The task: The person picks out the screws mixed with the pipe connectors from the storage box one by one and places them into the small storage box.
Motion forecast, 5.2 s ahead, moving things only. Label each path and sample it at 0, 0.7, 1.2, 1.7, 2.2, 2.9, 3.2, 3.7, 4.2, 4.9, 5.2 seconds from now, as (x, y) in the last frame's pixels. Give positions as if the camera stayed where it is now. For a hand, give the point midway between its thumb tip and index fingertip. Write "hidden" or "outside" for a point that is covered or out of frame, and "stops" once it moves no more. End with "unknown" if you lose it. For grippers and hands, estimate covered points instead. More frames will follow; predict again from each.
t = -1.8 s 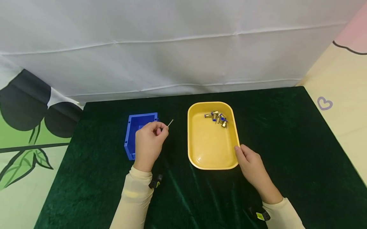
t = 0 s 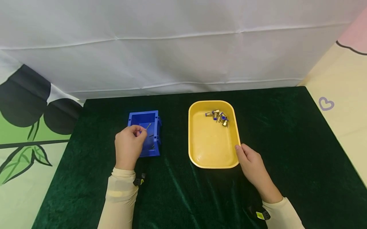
left hand: (139, 131) (138, 131) (140, 130) (145, 128) (170, 124) (204, 119) (205, 117) (211, 109) (207, 114) stops

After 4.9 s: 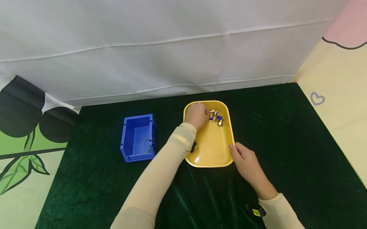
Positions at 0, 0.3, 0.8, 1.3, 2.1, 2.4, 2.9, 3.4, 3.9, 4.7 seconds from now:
small silver screw: hidden hidden hidden hidden hidden hidden (212, 112) (201, 114) (166, 116) (140, 129)
left hand: (201, 116) (202, 116) (201, 115) (200, 116) (199, 117) (199, 117) (202, 116) (193, 118) (158, 120) (132, 133)

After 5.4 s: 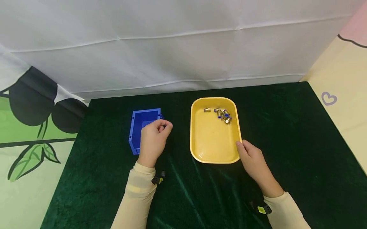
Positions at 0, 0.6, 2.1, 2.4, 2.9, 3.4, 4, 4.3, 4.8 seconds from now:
left hand: (167, 124) (203, 115) (217, 114) (215, 117) (214, 120) (212, 118) stops

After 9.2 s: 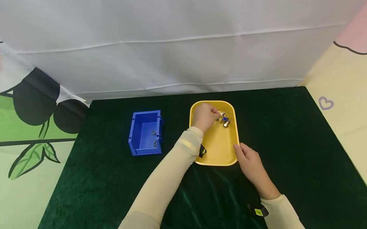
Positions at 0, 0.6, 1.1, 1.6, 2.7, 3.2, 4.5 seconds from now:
small silver screw: hidden hidden hidden hidden (206, 112) (189, 116) (150, 122)
left hand: (214, 116) (213, 120) (214, 120) (212, 118) (199, 114) (182, 118) (143, 123)

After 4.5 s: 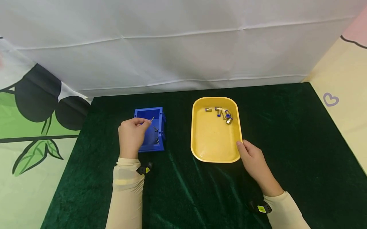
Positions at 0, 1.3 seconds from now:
small silver screw: (152, 119) (153, 135)

